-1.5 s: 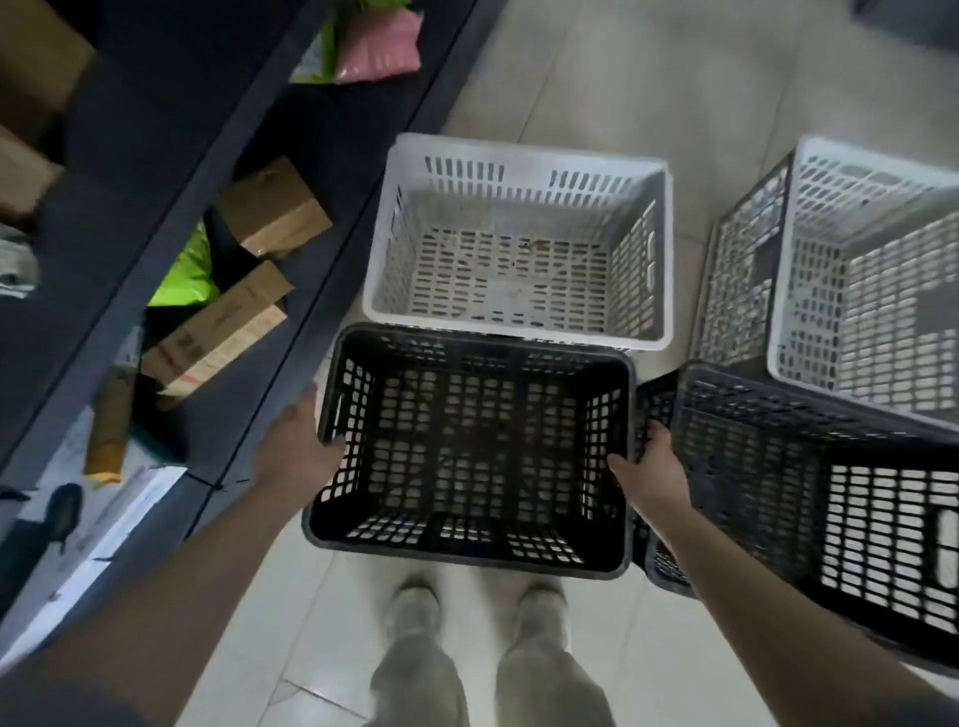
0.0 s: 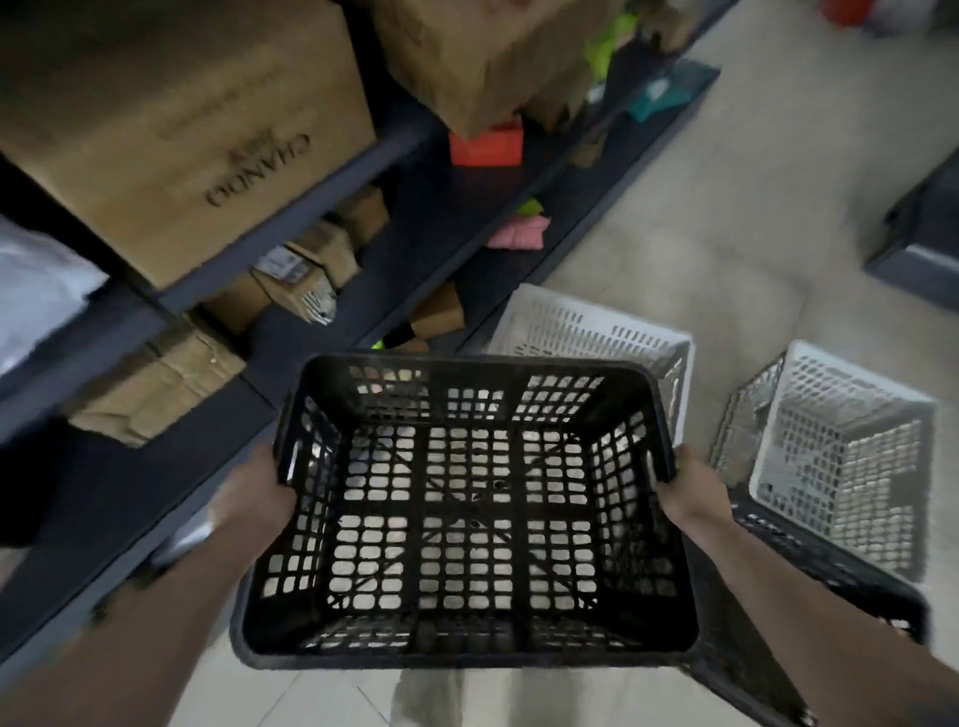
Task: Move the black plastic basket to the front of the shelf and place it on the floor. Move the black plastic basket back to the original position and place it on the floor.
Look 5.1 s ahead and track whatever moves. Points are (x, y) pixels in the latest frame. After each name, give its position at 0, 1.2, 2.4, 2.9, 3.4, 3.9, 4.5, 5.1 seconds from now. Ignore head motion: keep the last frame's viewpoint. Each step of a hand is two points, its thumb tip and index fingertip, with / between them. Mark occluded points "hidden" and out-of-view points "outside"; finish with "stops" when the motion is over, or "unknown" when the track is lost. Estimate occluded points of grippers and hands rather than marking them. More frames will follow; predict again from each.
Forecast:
black plastic basket: (468, 510) hidden outside outside outside outside outside hidden

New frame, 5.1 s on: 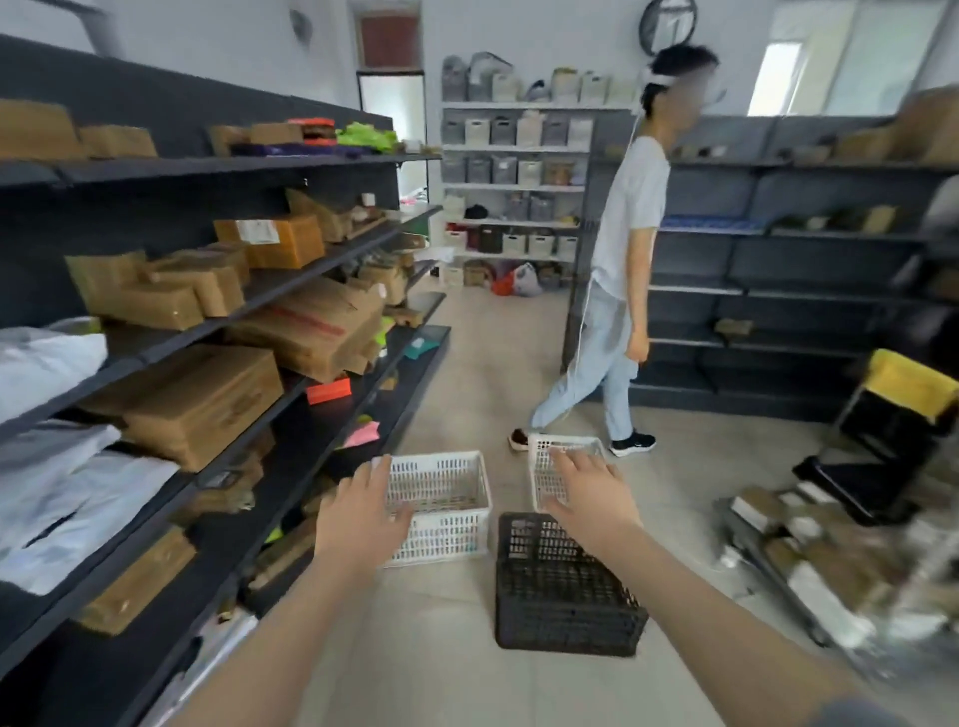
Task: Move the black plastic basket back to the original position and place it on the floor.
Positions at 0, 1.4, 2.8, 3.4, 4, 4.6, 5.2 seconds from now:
black plastic basket: (569, 588) (569, 588) (554, 515) (523, 397) (410, 560) outside outside
left hand: (415, 495)/(388, 448) (548, 480)/(531, 468) (477, 491)/(473, 485) (431, 403)/(408, 396) outside unknown
right hand: (546, 490)/(552, 443) (630, 488)/(642, 482) (631, 489)/(630, 482) (584, 362)/(583, 354) (430, 425)/(414, 410) outside outside

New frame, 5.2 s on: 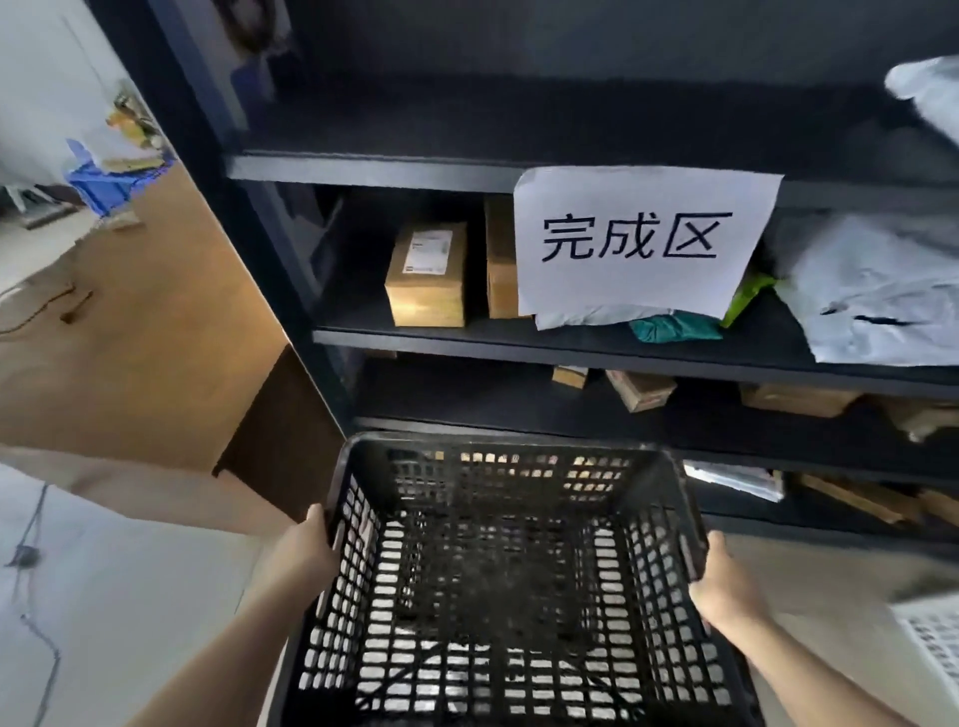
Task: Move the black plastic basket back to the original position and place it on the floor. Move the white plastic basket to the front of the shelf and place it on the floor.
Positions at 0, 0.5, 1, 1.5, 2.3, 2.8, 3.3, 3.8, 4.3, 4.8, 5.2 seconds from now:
black plastic basket: (509, 592) (503, 540) (511, 554) (511, 557) (528, 562) stops
white plastic basket: (932, 637) (932, 637) (932, 637) (932, 637) (932, 637) (932, 637) (932, 637) (932, 637) (932, 637) (954, 684) (916, 682)
left hand: (329, 540)/(321, 526) (374, 488)/(370, 473) (399, 508)/(393, 500) (388, 516)/(389, 503) (606, 442)/(600, 400) outside outside outside outside outside outside
right hand: (701, 580)/(701, 557) (629, 531)/(631, 518) (624, 545)/(624, 529) (626, 549)/(630, 535) (707, 486)/(756, 453) outside unknown

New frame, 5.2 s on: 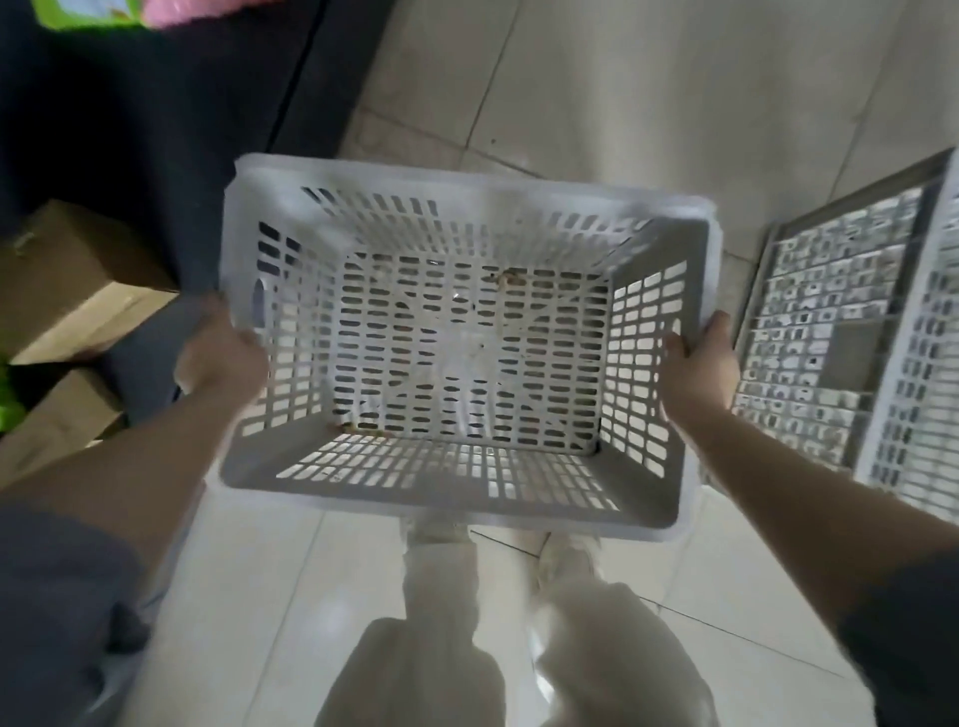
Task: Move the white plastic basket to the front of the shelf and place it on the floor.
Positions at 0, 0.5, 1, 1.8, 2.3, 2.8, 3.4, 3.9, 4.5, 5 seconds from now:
white plastic basket: (468, 348) (512, 386) hidden hidden hidden hidden hidden hidden hidden hidden
left hand: (244, 330)/(210, 313) (91, 443)/(44, 387) unknown
right hand: (682, 337)/(695, 329) outside/(957, 294) unknown

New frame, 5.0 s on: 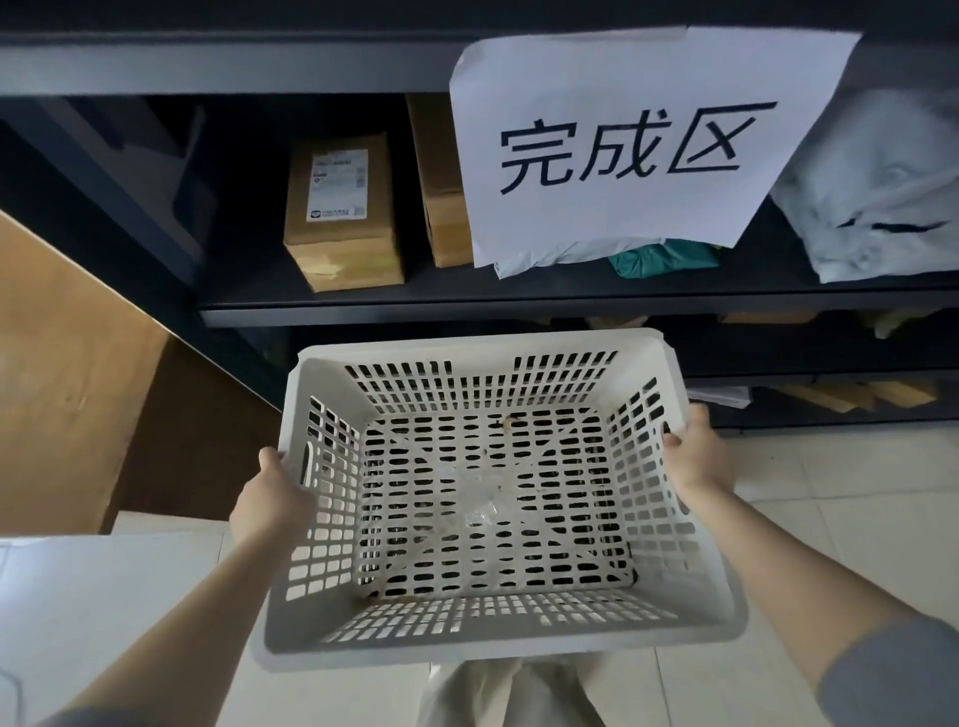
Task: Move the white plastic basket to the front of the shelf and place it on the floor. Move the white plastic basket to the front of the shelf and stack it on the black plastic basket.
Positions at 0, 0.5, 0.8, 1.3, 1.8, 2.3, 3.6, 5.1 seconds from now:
white plastic basket: (491, 498) (524, 527) stops
left hand: (287, 498)/(277, 462) (401, 398)/(356, 334) (607, 390)/(561, 296) outside outside outside outside outside
right hand: (680, 435)/(689, 424) (659, 446)/(693, 375) (864, 495)/(926, 417) outside outside outside outside outside

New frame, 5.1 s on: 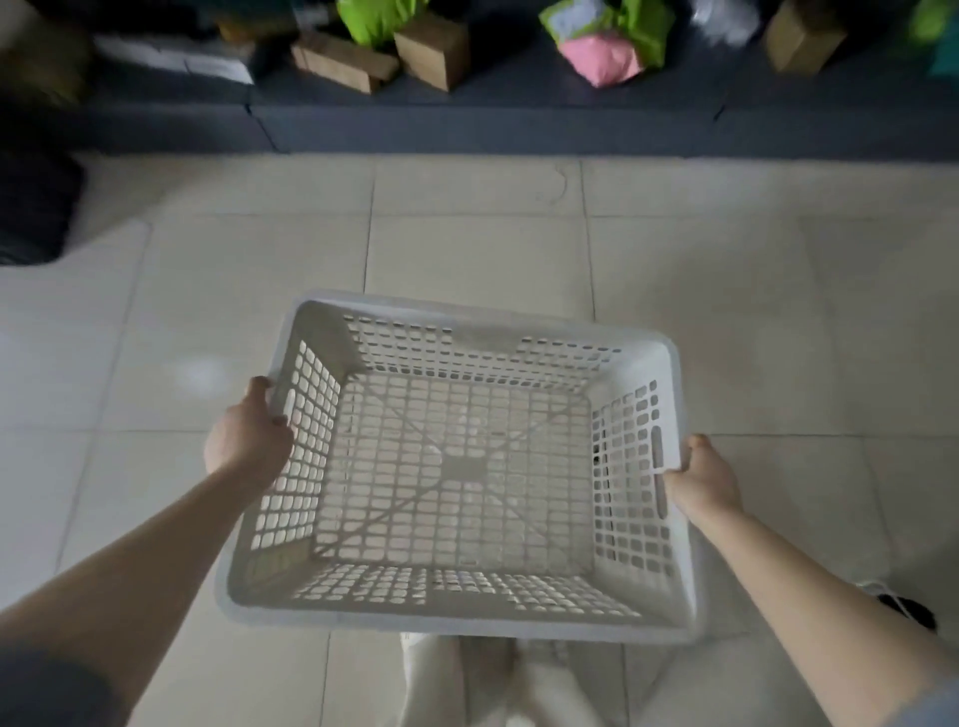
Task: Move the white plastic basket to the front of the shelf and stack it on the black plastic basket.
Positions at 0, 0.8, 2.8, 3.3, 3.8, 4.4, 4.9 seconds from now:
white plastic basket: (468, 468) outside outside outside outside outside outside

